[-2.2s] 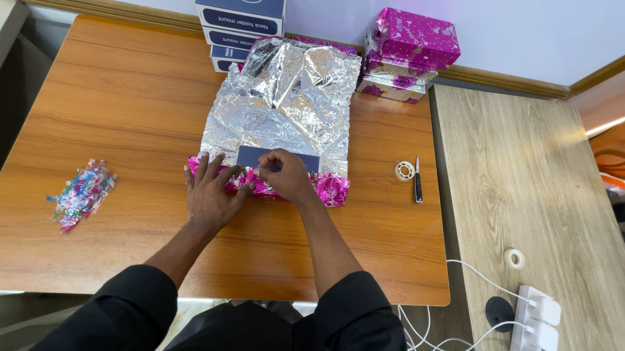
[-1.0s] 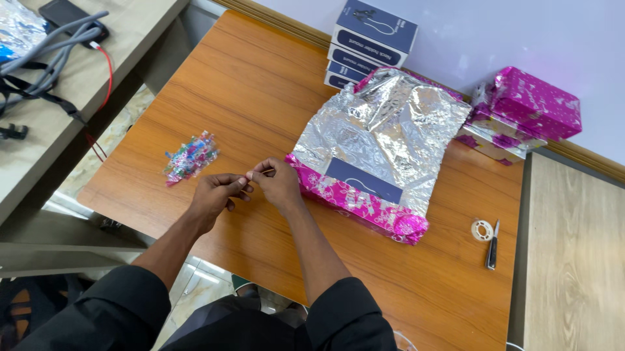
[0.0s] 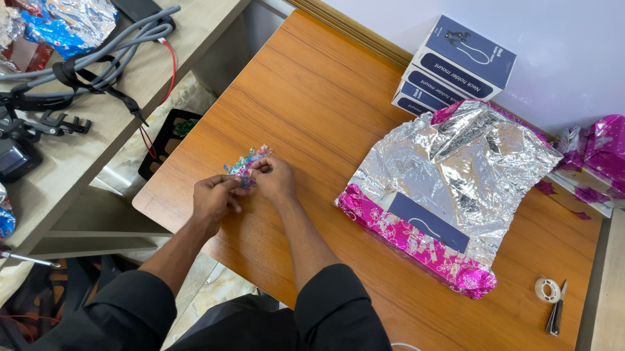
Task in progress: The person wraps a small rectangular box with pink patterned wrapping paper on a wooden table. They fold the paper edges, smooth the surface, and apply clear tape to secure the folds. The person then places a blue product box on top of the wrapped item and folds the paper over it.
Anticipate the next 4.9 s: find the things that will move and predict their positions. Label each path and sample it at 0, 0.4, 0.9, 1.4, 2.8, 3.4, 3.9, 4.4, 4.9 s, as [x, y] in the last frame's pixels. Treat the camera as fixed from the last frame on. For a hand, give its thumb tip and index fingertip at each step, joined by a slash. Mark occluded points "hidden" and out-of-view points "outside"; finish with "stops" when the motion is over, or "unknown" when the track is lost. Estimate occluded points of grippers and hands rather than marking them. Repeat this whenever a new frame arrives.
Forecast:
pink and silver foil wrapping paper: [447, 190] [447, 190] [447, 190] [447, 190] [447, 190] [447, 190] [438, 182] stops
left hand: [237, 181]/[241, 182] [242, 176]/[247, 182] [244, 180]/[247, 188] [240, 182]/[240, 192] [240, 191]/[252, 171] [329, 204]/[337, 193] [420, 244]/[424, 233] [420, 247]/[429, 229] [420, 250]/[432, 226]
right hand: [250, 170]/[253, 169] [248, 174]/[252, 174] [252, 172]/[256, 174] [252, 173]/[257, 175] [268, 176]/[270, 172] [356, 187]/[357, 189] [444, 254]/[448, 247] [440, 248]/[442, 241] [437, 241]/[433, 236]

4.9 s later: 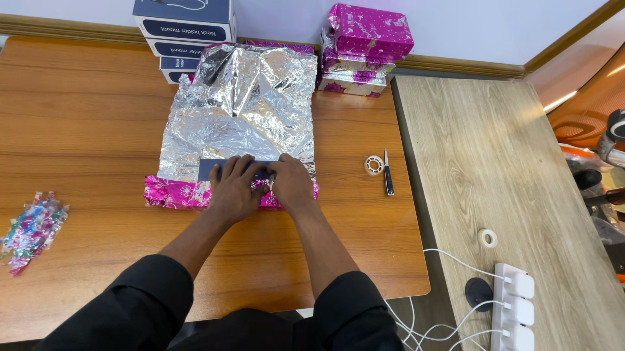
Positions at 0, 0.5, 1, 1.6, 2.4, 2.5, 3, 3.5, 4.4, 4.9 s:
small piece of clear tape: hidden hidden hidden hidden hidden hidden hidden [276, 188] [185, 210] [109, 221]
left hand: [265, 189]/[262, 164] [263, 188]/[261, 163] [262, 189]/[260, 165] [267, 190]/[263, 184] [264, 188]/[261, 183] [264, 188]/[261, 183] [262, 185]/[260, 181] [247, 183]/[255, 172] [181, 213]/[182, 214] [106, 226]/[113, 233]
right hand: [274, 173]/[270, 171] [274, 177]/[271, 172] [275, 176]/[270, 174] [276, 177]/[275, 177] [276, 180]/[275, 181] [277, 182]/[276, 182] [290, 191]/[287, 190] [277, 192]/[279, 187] [186, 209]/[192, 205] [111, 217]/[120, 213]

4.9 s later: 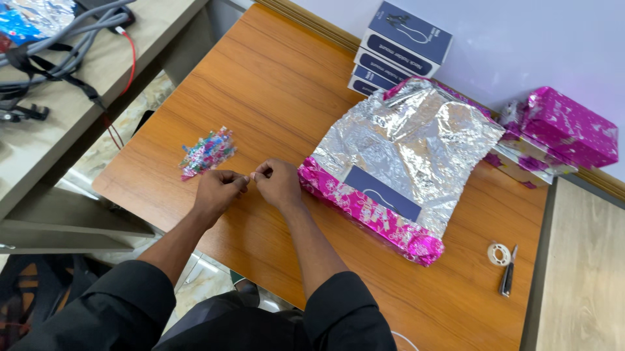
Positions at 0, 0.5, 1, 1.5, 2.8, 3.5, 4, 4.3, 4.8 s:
pink and silver foil wrapping paper: [398, 166] [398, 166] [398, 166] [398, 166] [398, 166] [398, 166] [391, 161] [396, 161] [382, 160]
small piece of clear tape: [250, 176] [221, 167] [213, 156] hidden hidden hidden hidden hidden hidden
left hand: [246, 179]/[246, 186] [218, 169]/[218, 177] [209, 157]/[207, 166] [204, 159]/[197, 168] [203, 190]/[216, 143] [255, 183]/[263, 150] [352, 216]/[364, 188] [357, 234]/[363, 191] [355, 234]/[364, 189]
right hand: [253, 174]/[259, 175] [224, 166]/[230, 167] [215, 153]/[223, 157] [216, 158]/[221, 157] [227, 175]/[227, 160] [290, 167]/[292, 164] [377, 209]/[384, 199] [374, 218]/[383, 205] [370, 217]/[371, 205]

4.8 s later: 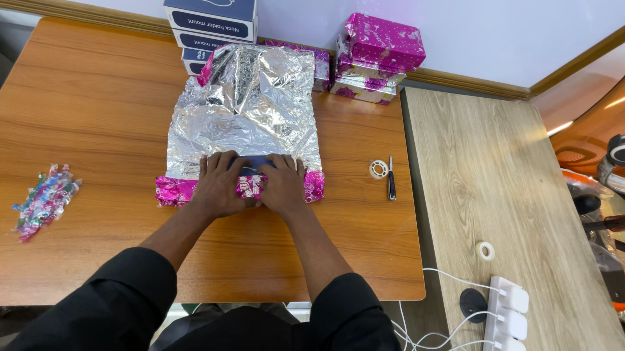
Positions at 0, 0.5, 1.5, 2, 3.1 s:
left hand: [257, 205]/[247, 161] [260, 210]/[247, 167] [252, 207]/[245, 167] [254, 212]/[244, 167] [256, 213]/[240, 173]

